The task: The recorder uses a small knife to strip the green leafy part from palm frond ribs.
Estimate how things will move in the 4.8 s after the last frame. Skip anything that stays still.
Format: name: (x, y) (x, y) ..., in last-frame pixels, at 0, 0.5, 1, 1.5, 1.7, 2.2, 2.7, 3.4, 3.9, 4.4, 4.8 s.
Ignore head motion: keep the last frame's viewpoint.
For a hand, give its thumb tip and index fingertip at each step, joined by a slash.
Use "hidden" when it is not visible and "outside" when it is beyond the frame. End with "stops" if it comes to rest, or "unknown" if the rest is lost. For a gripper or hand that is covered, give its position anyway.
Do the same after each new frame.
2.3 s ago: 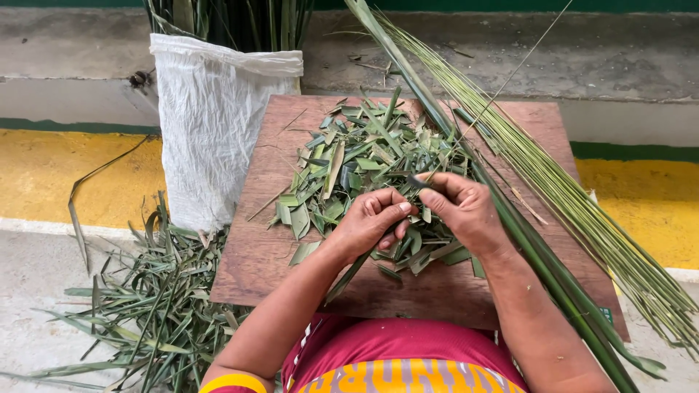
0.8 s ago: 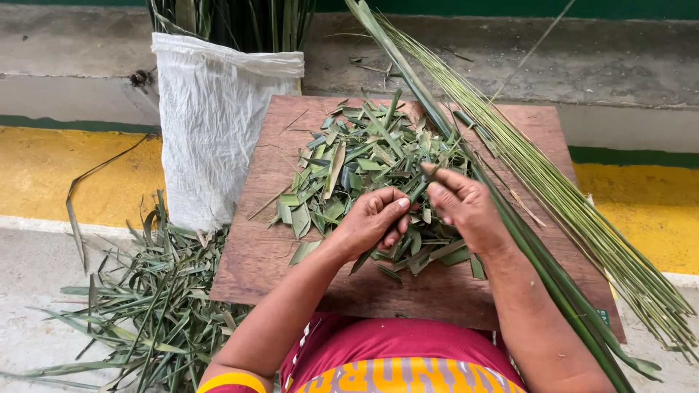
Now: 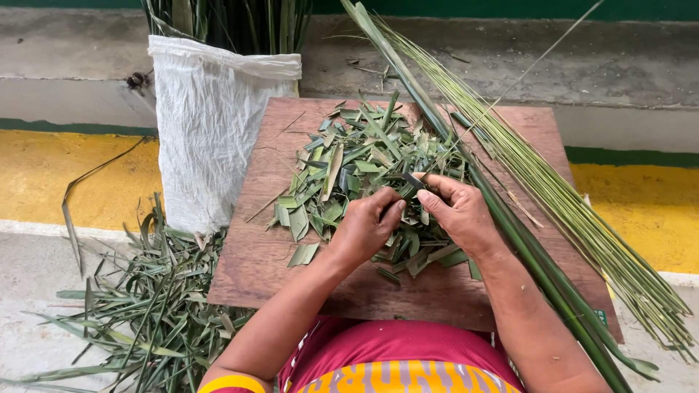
small dark knife: (419, 184) (421, 182) (445, 161) (460, 171) (457, 179) (502, 175) (582, 181) (461, 188) (450, 193) stops
palm leaflet with thin rib: (481, 116) (497, 111) (497, 116) (450, 119) (451, 112) (518, 136) (526, 157) (498, 117) (523, 103) (512, 104) (468, 119)
left hand: (404, 205)/(401, 207) (405, 205)/(397, 206) (409, 210)/(405, 210) (394, 191)/(405, 204) (393, 193)/(405, 204) (414, 211)/(417, 225) (367, 184)/(370, 198) (413, 206)/(407, 197) (410, 208)/(411, 215) (410, 212)/(404, 209) (405, 203)/(405, 203)
right hand: (420, 194)/(414, 176) (422, 194)/(417, 175) (444, 174)/(443, 163) (450, 171)/(433, 181) (439, 178)/(432, 186) (479, 161)/(466, 166) (609, 149)/(597, 136) (435, 185)/(422, 180) (428, 201)/(414, 195) (415, 203)/(408, 193) (418, 205)/(411, 181)

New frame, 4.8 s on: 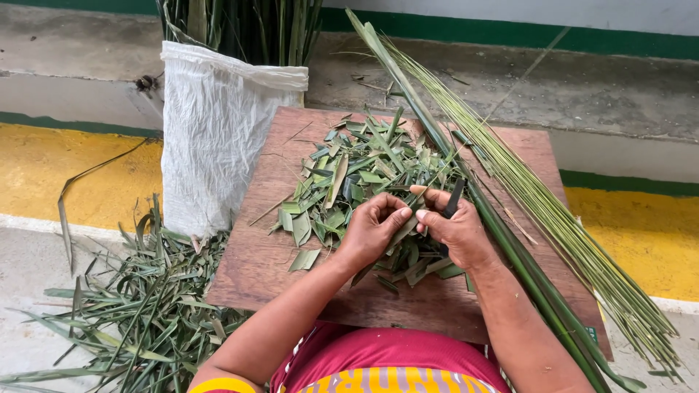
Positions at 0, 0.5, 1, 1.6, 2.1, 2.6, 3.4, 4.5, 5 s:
small dark knife: (451, 206) (463, 200) (436, 218) (432, 197) (431, 202) (423, 207) (426, 204) (461, 179) (402, 207)
palm leaflet with thin rib: (472, 133) (502, 140) (441, 108) (435, 109) (460, 105) (457, 122) (463, 121) (467, 117) (483, 122)
left hand: (407, 212)/(407, 212) (413, 218)/(412, 209) (393, 196)/(388, 205) (393, 196)/(395, 198) (394, 197)/(386, 217) (404, 202)/(403, 227) (399, 202)/(393, 228) (400, 203)/(394, 226) (396, 213)/(396, 216)
right hand: (420, 214)/(413, 191) (434, 195)/(431, 190) (439, 203)/(422, 177) (439, 195)/(417, 180) (435, 199)/(420, 180) (422, 210)/(409, 193) (419, 209)/(425, 178) (447, 188)/(457, 157) (407, 212)/(410, 174)

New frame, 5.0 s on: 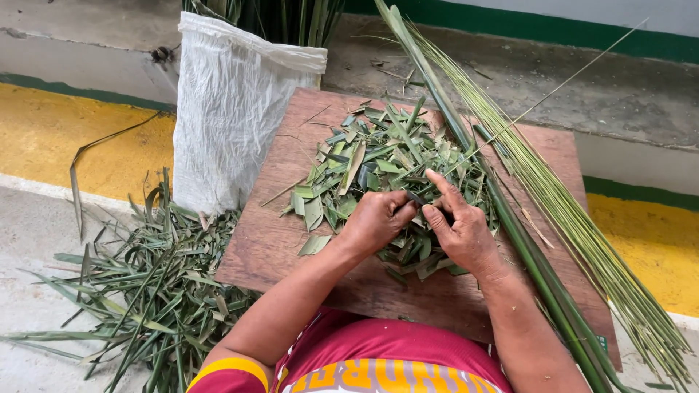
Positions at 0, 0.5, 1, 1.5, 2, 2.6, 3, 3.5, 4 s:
small dark knife: (422, 203) (444, 189) (440, 197) (440, 200) (442, 201) (472, 177) (450, 186) (441, 198) (428, 199)
palm leaflet with thin rib: (513, 122) (530, 120) (520, 118) (495, 110) (486, 115) (503, 121) (524, 120) (510, 124) (536, 137)
left hand: (414, 208)/(413, 212) (419, 209)/(410, 214) (424, 206)/(420, 217) (420, 201)/(419, 213) (420, 198)/(422, 216) (421, 203)/(418, 222) (422, 203)/(419, 220) (410, 191)/(406, 197) (416, 202)/(412, 199)
right hand: (425, 208)/(432, 170) (442, 196)/(446, 174) (442, 201)/(429, 187) (436, 207)/(424, 188) (435, 208)/(459, 165) (465, 183)/(468, 162) (451, 195)/(439, 180) (436, 202)/(469, 159) (428, 204)/(440, 173)

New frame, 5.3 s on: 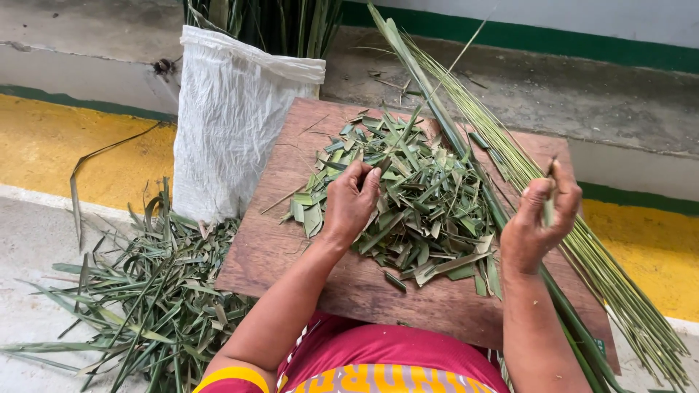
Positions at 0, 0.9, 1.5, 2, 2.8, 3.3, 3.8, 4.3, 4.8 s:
small dark knife: (546, 186) (474, 189) (490, 191) (527, 191) (444, 195) (470, 184) (471, 188) (537, 180) (464, 202)
palm leaflet with thin rib: (426, 100) (504, 156) (555, 139) (514, 162) (518, 122) (522, 126) (531, 134) (565, 153) (511, 114)
left hand: (379, 172)/(379, 181) (407, 209)/(413, 193) (413, 208)/(417, 195) (398, 186)/(398, 188) (416, 200)/(418, 209) (419, 214)/(423, 223) (418, 219)/(421, 229) (381, 241)/(378, 251) (409, 198)/(407, 202)
right hand: (541, 179)/(543, 172) (466, 187)/(461, 173) (486, 183)/(480, 173) (531, 173)/(532, 165) (442, 206)/(435, 178) (465, 194)/(457, 181) (467, 195)/(458, 185) (539, 169)/(532, 157) (446, 203)/(440, 184)

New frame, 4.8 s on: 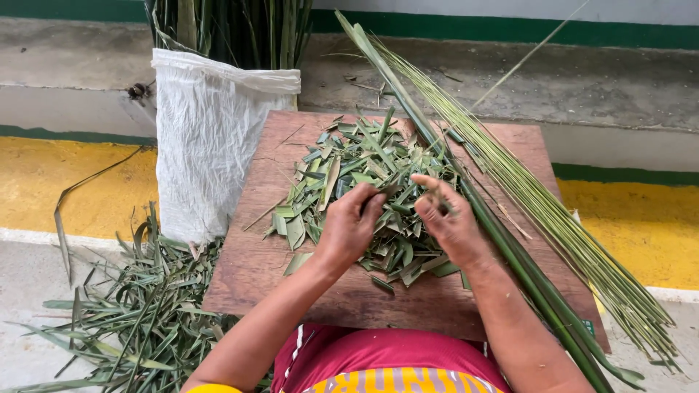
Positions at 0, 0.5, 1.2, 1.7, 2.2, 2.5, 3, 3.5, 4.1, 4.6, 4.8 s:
small dark knife: (437, 199) (435, 196) (425, 190) (428, 195) (428, 198) (465, 174) (413, 195) (414, 198) (435, 194) (408, 206) (408, 207)
palm leaflet with thin rib: (472, 109) (462, 116) (458, 118) (473, 115) (484, 117) (487, 121) (440, 116) (430, 119) (469, 128) (489, 148) (488, 148)
left hand: (383, 200)/(382, 204) (398, 199)/(396, 205) (399, 200)/(401, 212) (395, 200)/(395, 214) (402, 206)/(402, 220) (403, 209)/(403, 222) (396, 195)/(398, 208) (393, 193)/(395, 213) (390, 197)/(391, 202) (390, 197)/(379, 202) (389, 199)/(379, 200)
right hand: (419, 202)/(413, 183) (433, 185)/(424, 178) (426, 204)/(416, 181) (421, 204)/(442, 164) (423, 206)/(438, 163) (454, 179)/(471, 148) (412, 204)/(401, 184) (413, 209)/(406, 183) (429, 196)/(433, 159) (409, 207)/(409, 175) (406, 206)/(408, 178)

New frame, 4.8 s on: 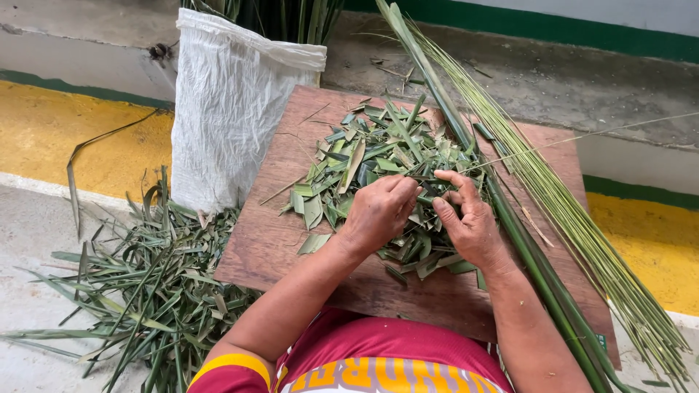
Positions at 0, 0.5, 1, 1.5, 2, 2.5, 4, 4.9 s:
small dark knife: (435, 202) (447, 185) (472, 186) (435, 194) (445, 191) (443, 192) (437, 199) (445, 193)
palm leaflet with thin rib: (530, 151) (518, 151) (508, 118) (518, 123) (544, 130) (534, 128) (545, 140) (537, 129)
left hand: (419, 192)/(409, 191) (418, 201)/(417, 199) (410, 180)/(404, 185) (423, 192)/(418, 210) (428, 194)/(422, 214) (422, 192)/(419, 213) (424, 197)/(423, 210) (431, 208)/(422, 208)
right hand: (434, 201)/(439, 173) (442, 189)/(450, 166) (467, 185)/(473, 166) (436, 206)/(432, 179) (444, 202)/(442, 180) (444, 202)/(443, 174) (441, 210)/(433, 186) (446, 205)/(447, 183)

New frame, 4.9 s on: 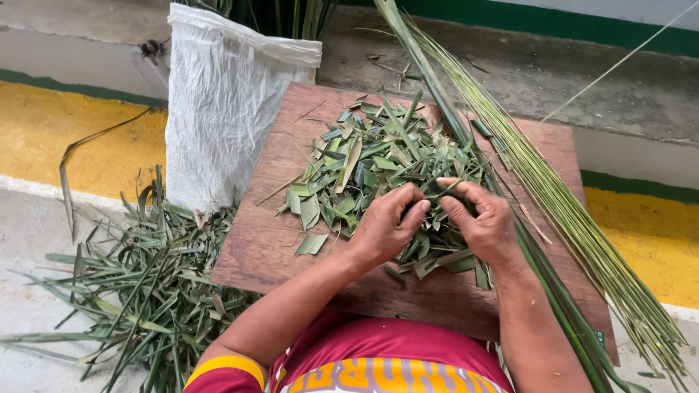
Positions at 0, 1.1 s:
small dark knife: (442, 190) (550, 179)
right hand: (443, 202)/(445, 180) (554, 162)/(550, 152)

